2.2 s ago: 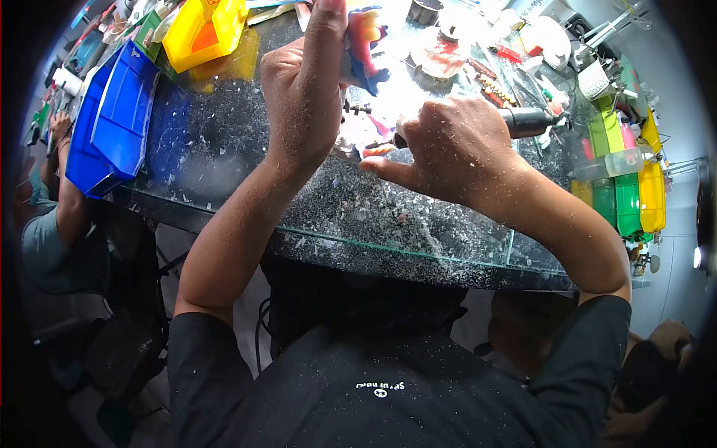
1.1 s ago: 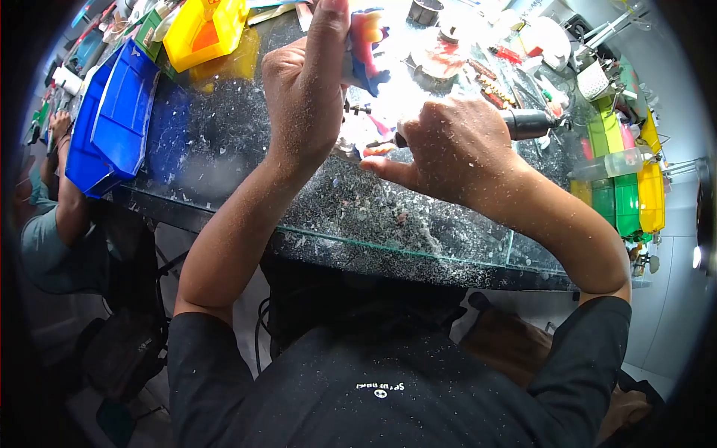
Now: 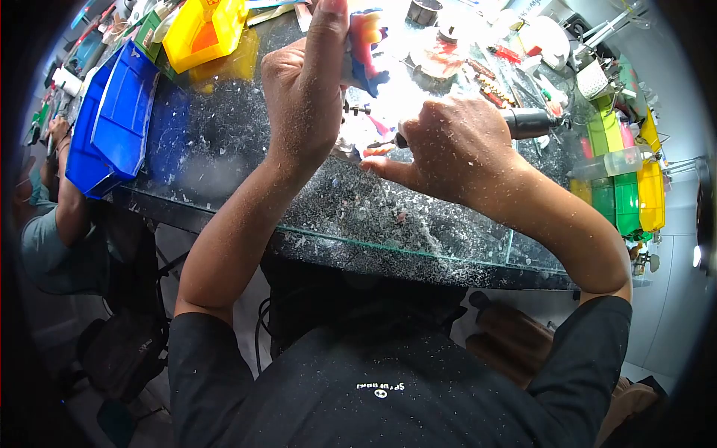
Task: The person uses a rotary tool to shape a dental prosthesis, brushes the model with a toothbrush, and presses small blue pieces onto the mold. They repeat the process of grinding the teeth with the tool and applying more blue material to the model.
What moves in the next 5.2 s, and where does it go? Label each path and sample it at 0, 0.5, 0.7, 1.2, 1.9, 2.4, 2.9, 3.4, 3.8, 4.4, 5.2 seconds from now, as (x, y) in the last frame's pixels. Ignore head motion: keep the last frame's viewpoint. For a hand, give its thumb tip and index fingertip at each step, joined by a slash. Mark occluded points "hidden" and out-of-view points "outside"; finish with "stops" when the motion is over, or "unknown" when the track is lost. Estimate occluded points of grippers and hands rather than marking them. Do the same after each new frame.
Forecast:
black rotary handpiece: (507, 123) (507, 123) (506, 122) (506, 122) (506, 124) (506, 124) (508, 127) (507, 127) (506, 116) (580, 70) (561, 77)
left hand: (323, 12)/(330, 18) (324, 10)/(329, 17) (322, 10)/(329, 16) (325, 9)/(332, 17) (325, 10)/(321, 14) (326, 13)/(325, 16) (321, 13)/(327, 18) (326, 10)/(322, 15) (324, 13)/(334, 17) (297, 15)/(328, 21) (304, 5)/(343, 23)
right hand: (379, 167)/(420, 145) (382, 168)/(421, 146) (382, 170)/(421, 145) (382, 166)/(418, 145) (381, 165)/(420, 146) (381, 168)/(419, 148) (379, 169)/(420, 149) (378, 168)/(418, 147) (374, 171)/(428, 146) (570, 64)/(566, 55) (557, 134)/(557, 125)

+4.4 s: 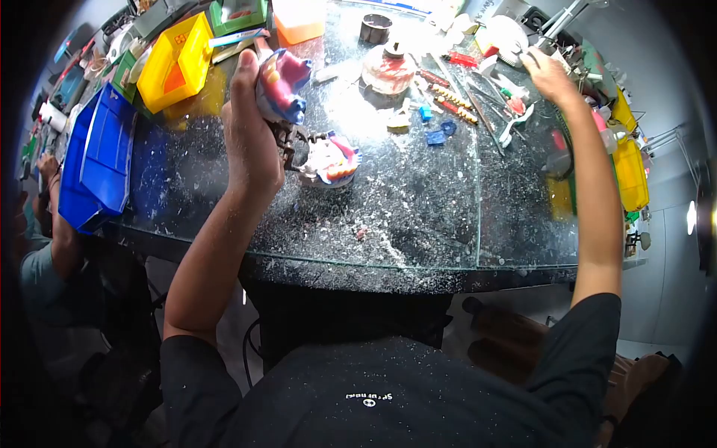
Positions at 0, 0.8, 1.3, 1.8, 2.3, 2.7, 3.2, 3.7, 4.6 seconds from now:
dental models on hinged articulator: (300, 128) (300, 120) (300, 125) (295, 117) (306, 116) (323, 115) (340, 115) (339, 116) (349, 120)
black rotary handpiece: (534, 63) (513, 74) stops
white and green toothbrush: (515, 124) (511, 127) (429, 144) (523, 141) (541, 132) stops
small blue paper piece: (436, 138) (436, 138) (436, 138) (436, 138) (433, 136) (431, 130) (357, 143) (355, 147) hidden
left hand: (239, 61)/(271, 60) (241, 53)/(283, 60) (244, 60)/(298, 96) (234, 57)/(289, 73) (238, 72)/(274, 68) (278, 70)/(313, 91) (375, 123)/(333, 84) (376, 114)/(337, 84) (378, 129)/(337, 99)
right hand: (525, 58)/(522, 50) (518, 131)/(517, 122) (397, 146)/(394, 132) (511, 125)/(507, 122) (446, 138)/(441, 127) (440, 131)/(445, 129) (362, 145)/(377, 141) stops

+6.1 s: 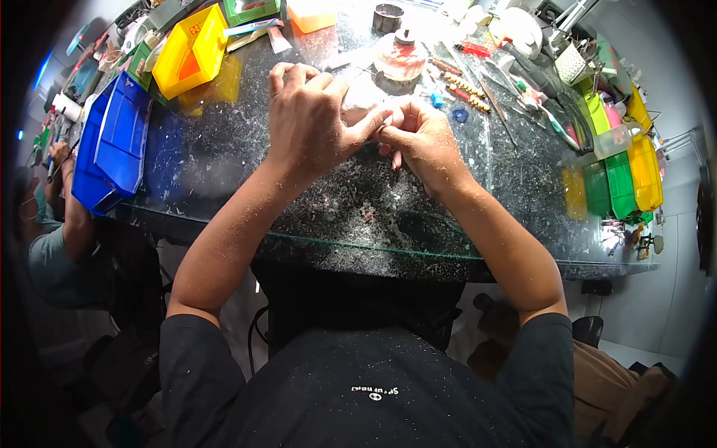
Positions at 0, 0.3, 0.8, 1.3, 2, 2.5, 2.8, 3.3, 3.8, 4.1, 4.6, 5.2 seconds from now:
dental models on hinged articulator: (361, 105) (358, 100) (352, 104) (323, 97) (291, 98) (298, 102) stops
black rotary handpiece: (528, 66) (528, 66) (528, 66) (525, 64) (414, 105) (441, 117) stops
small blue paper piece: hidden (373, 131) (397, 108) (427, 114) stops
left hand: (385, 112)/(348, 85) (381, 105)/(344, 78) (359, 82)/(331, 64) (255, 53)/(310, 51) (250, 32)/(299, 69) (268, 31)/(312, 52) (275, 33)/(317, 56) (273, 35)/(314, 54) (272, 35)/(315, 58) (270, 38)/(314, 56) stops
right hand: (375, 130)/(384, 125) (380, 125)/(390, 123) (405, 116)/(416, 114) (526, 74)/(525, 55) (378, 125)/(381, 109) (334, 174)/(382, 145) (333, 172)/(375, 148) stops

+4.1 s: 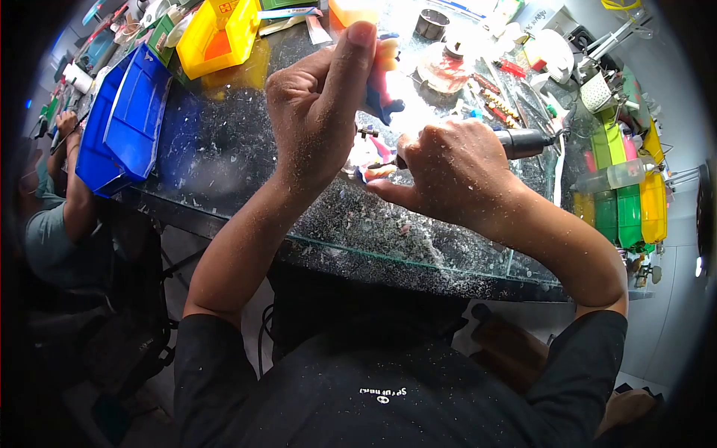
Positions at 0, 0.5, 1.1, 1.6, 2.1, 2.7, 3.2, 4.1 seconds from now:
dental models on hinged articulator: (374, 118) (374, 118) (374, 118) (375, 119) (374, 119) (374, 120) (366, 107) (386, 108)
black rotary handpiece: (501, 144) (500, 146) (498, 144) (498, 143) (502, 150) (502, 151) (562, 113) (568, 101)
left hand: (361, 34)/(390, 62) (363, 34)/(387, 58) (359, 35)/(387, 62) (358, 33)/(387, 62) (356, 33)/(386, 63) (358, 36)/(385, 60) (327, 23)/(370, 69) (314, 62)/(357, 64)
right hand: (386, 181)/(421, 163) (385, 182)/(422, 164) (383, 186)/(422, 166) (383, 185)/(419, 163) (381, 188)/(426, 172) (377, 192)/(428, 172) (455, 121)/(507, 121) (507, 133)/(500, 129)

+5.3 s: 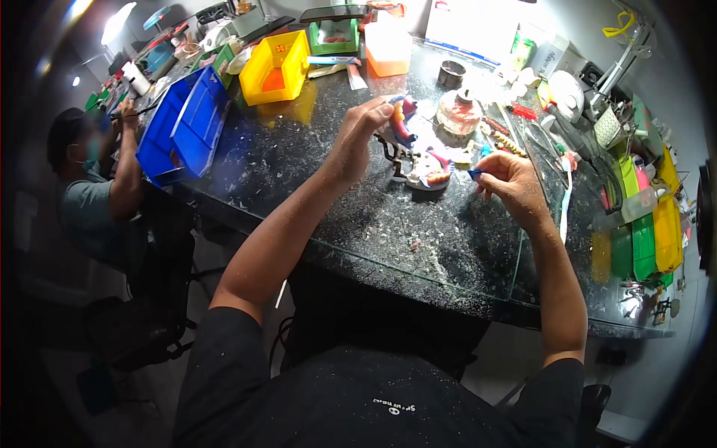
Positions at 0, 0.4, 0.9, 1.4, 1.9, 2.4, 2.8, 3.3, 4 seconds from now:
dental models on hinged articulator: (408, 143) (416, 147) (421, 149) (433, 149) (434, 152) (435, 153) (433, 151) (435, 154) (424, 150)
small blue paper piece: (474, 175) (470, 175) (454, 182) (439, 175) (438, 176) (437, 177) (436, 178) (449, 172) (467, 162)
left hand: (387, 102)/(401, 133) (409, 114)/(419, 121) (419, 129)/(422, 115) (453, 161)/(429, 127) (448, 165)/(425, 134) (450, 165)/(428, 136) (452, 163)/(428, 134) (453, 162)/(428, 138) (419, 116)/(419, 107)
right hand: (477, 176)/(477, 171) (474, 180)/(473, 175) (460, 186)/(458, 184) (444, 177)/(454, 173) (445, 173)/(452, 174) (443, 176)/(461, 181) (444, 177)/(450, 177) (444, 177)/(463, 183) (473, 168)/(491, 176)

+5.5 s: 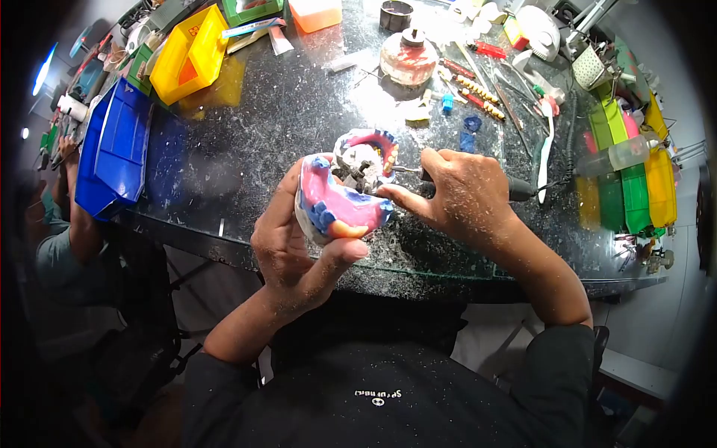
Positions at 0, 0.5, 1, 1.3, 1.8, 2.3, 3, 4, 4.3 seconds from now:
dental models on hinged articulator: (351, 190) (357, 197) (358, 196) (358, 197) (389, 120) (398, 125) (393, 124) (380, 123) (327, 105)
black rotary handpiece: (504, 186) (504, 185) (502, 185) (502, 185) (505, 151) (506, 146) (504, 149) (500, 151) (476, 144)
left hand: (371, 254)/(316, 158) (382, 264)/(324, 161) (381, 264)/(326, 162) (383, 265)/(325, 162) (391, 61)/(387, 75) (430, 93)/(418, 81) (406, 73)/(405, 85) (390, 71)/(398, 85) (250, 23)/(291, 29)
right hand: (390, 195)/(440, 180) (389, 193)/(437, 180) (389, 194)/(439, 189) (389, 194)/(439, 186) (374, 196)/(432, 172) (371, 195)/(431, 169) (369, 192)/(427, 169) (367, 191)/(426, 171) (390, 182)/(428, 136)

